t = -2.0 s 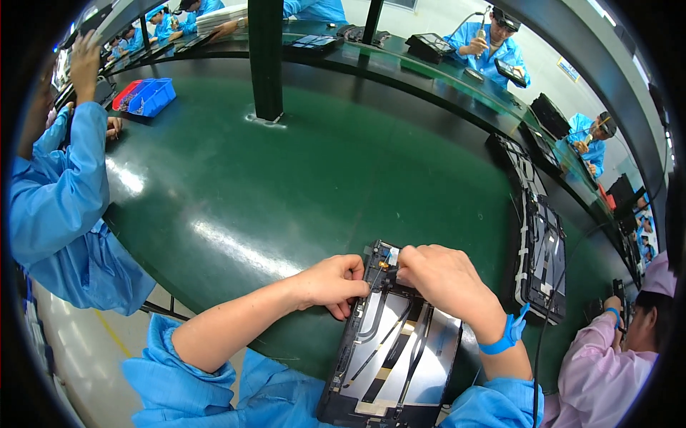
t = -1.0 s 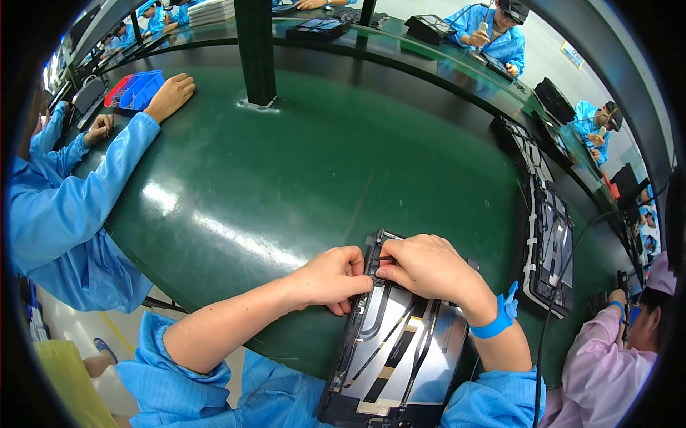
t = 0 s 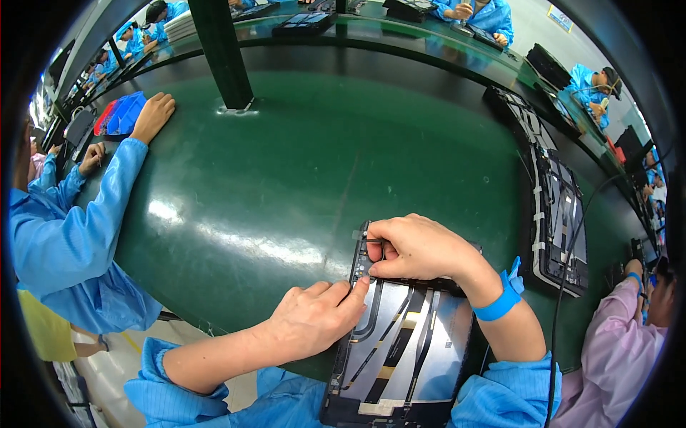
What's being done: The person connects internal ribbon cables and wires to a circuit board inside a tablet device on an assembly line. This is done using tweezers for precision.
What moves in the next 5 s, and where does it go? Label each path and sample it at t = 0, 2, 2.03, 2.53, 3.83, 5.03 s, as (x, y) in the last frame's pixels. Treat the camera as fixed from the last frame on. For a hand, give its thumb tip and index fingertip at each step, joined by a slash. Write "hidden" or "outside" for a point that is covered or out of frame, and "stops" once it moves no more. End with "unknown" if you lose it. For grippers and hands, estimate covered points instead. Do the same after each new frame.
opened tablet with exposed circuitry: (405, 330) (384, 288) (378, 278) (358, 86) (81, 172) (81, 172)
opened tablet with exposed circuitry: (561, 221) (561, 221) (561, 221) (561, 221) (562, 228) (449, 302)
left hand: (355, 309)/(362, 281) (352, 403)/(335, 352) (350, 391)/(329, 338) (331, 130)/(316, 89) (543, 281)/(528, 258) (375, 400)/(367, 360)
right hand: (375, 269)/(380, 255) (452, 345)/(452, 330) (447, 331)/(448, 317) (572, 269)/(578, 264) (583, 267)/(577, 269) (482, 226)/(503, 220)

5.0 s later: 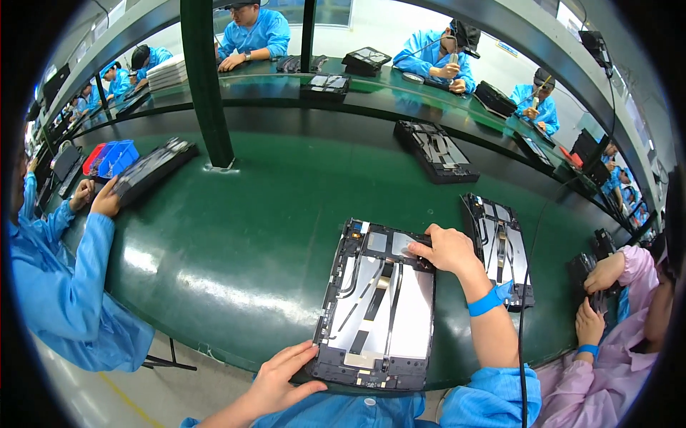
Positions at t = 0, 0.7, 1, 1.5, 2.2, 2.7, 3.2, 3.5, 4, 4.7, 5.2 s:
opened tablet with exposed circuitry: (379, 305) (387, 312) (389, 323) (385, 338) (383, 306) (378, 328) (377, 325) (374, 322) (367, 320) (361, 319) (377, 321)
left hand: (326, 386)/(315, 350) (336, 396)/(340, 375) (338, 413)/(342, 396) outside/(345, 411) (381, 410)/(392, 378) (342, 277)/(333, 275) (349, 300)/(332, 287) (342, 303)/(328, 286) (332, 308)/(326, 285) (324, 304)/(318, 283) (337, 305)/(328, 285)
right hand: (407, 247)/(431, 241) (412, 253)/(425, 236) (415, 262)/(425, 244) (379, 316)/(374, 310) (341, 331)/(329, 323) (378, 280)/(381, 269) (372, 282)/(375, 277) (370, 281)/(375, 275) (367, 279)/(372, 274) (358, 276)/(365, 272) (367, 279)/(375, 275)

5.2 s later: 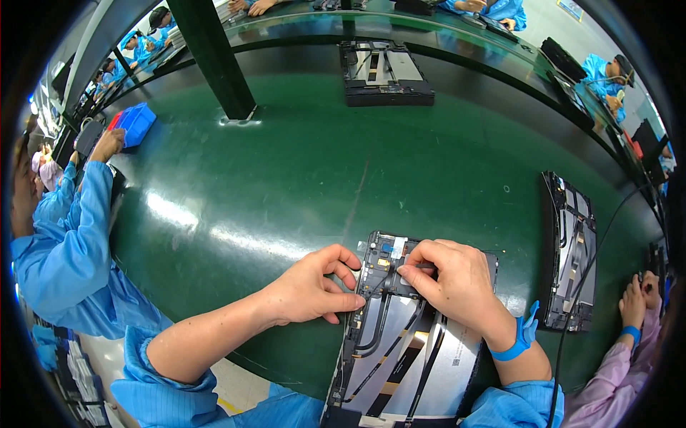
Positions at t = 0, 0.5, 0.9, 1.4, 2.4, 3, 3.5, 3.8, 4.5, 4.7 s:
opened tablet with exposed circuitry: (409, 332) (419, 330) (414, 334) (416, 332) (419, 340) (424, 334) (433, 329) (434, 329) (436, 330) (442, 328)
thin black tweezers: hidden (432, 267) (427, 266) (427, 266) (432, 261) (416, 297) (419, 301) stops
left hand: (365, 303)/(357, 270) (376, 302)/(367, 271) (370, 300)/(361, 271) (371, 299)/(364, 270) (383, 299)/(374, 273) (377, 293)/(383, 214) (382, 291)/(411, 242) (382, 291)/(411, 247) (390, 296)/(425, 247) (391, 293)/(435, 237)
right hand: (406, 271)/(416, 267) (416, 272)/(425, 268) (409, 275)/(419, 268) (411, 274)/(418, 266) (418, 282)/(438, 280) (416, 303)/(431, 305) (417, 308)/(429, 308) stops

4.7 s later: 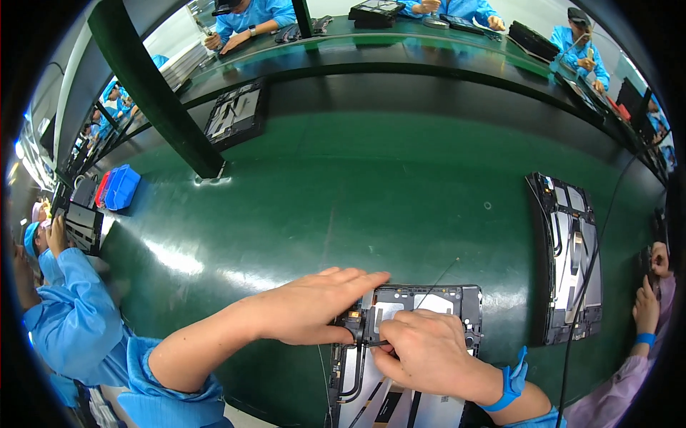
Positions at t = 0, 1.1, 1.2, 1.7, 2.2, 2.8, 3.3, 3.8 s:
opened tablet with exposed circuitry: (405, 367) (388, 382) (392, 378) (394, 377) (394, 379) (401, 369) (399, 364) (400, 371)
thin black tweezers: (381, 343) hidden hidden hidden hidden (480, 321) (476, 323) (479, 314)
left hand: (347, 335)/(388, 275) (351, 318)/(365, 277) (363, 337)/(351, 307) (426, 366)/(374, 338) (423, 372)/(373, 319) (431, 377)/(441, 344) (423, 380)/(441, 350) (425, 374)/(446, 343)
right hand: (381, 350)/(394, 346) (412, 315)/(425, 307) (439, 309)/(450, 301) (452, 309)/(464, 303) (449, 320)/(463, 314) (464, 339)/(475, 336) (462, 345)/(477, 341) (465, 340)/(480, 333)

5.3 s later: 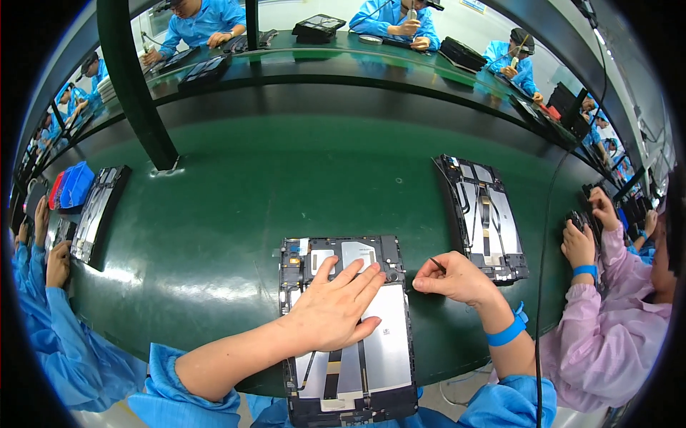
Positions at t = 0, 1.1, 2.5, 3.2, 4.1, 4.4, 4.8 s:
thin black tweezers: (437, 264) (378, 238) hidden hidden hidden hidden hidden
right hand: (412, 281)/(418, 283) (366, 253)/(385, 239) (407, 289)/(414, 290) (408, 283)/(416, 284) (409, 292)/(409, 296) (412, 288)/(420, 291) (410, 287)/(421, 290)

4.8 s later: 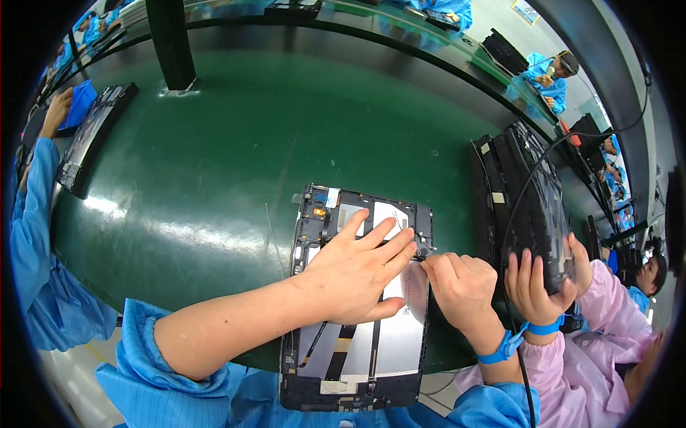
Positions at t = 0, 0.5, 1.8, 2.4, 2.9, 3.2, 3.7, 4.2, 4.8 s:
opened tablet with exposed circuitry: (357, 295) (359, 294) (350, 307) (350, 315) (353, 309) (354, 306) (354, 305) (350, 303) (356, 299)
thin black tweezers: hidden hidden hidden (306, 301) (314, 322) (315, 312) (316, 295) (301, 279) (302, 273)
left hand: (398, 297)/(405, 243) (399, 299)/(408, 246) (345, 274)/(336, 213) (304, 385)/(289, 361) (313, 375)/(298, 346) (310, 376)/(300, 346) (312, 382)/(297, 350) (299, 363)/(283, 327) (326, 368)/(301, 319)
right hand: (426, 266)/(438, 271) (433, 261)/(435, 262) (409, 266)/(416, 254) (309, 322)/(301, 313) (316, 324)/(315, 313) (327, 328)/(310, 330) (316, 306)/(314, 296) (309, 298)/(316, 287) (306, 299)/(314, 286)

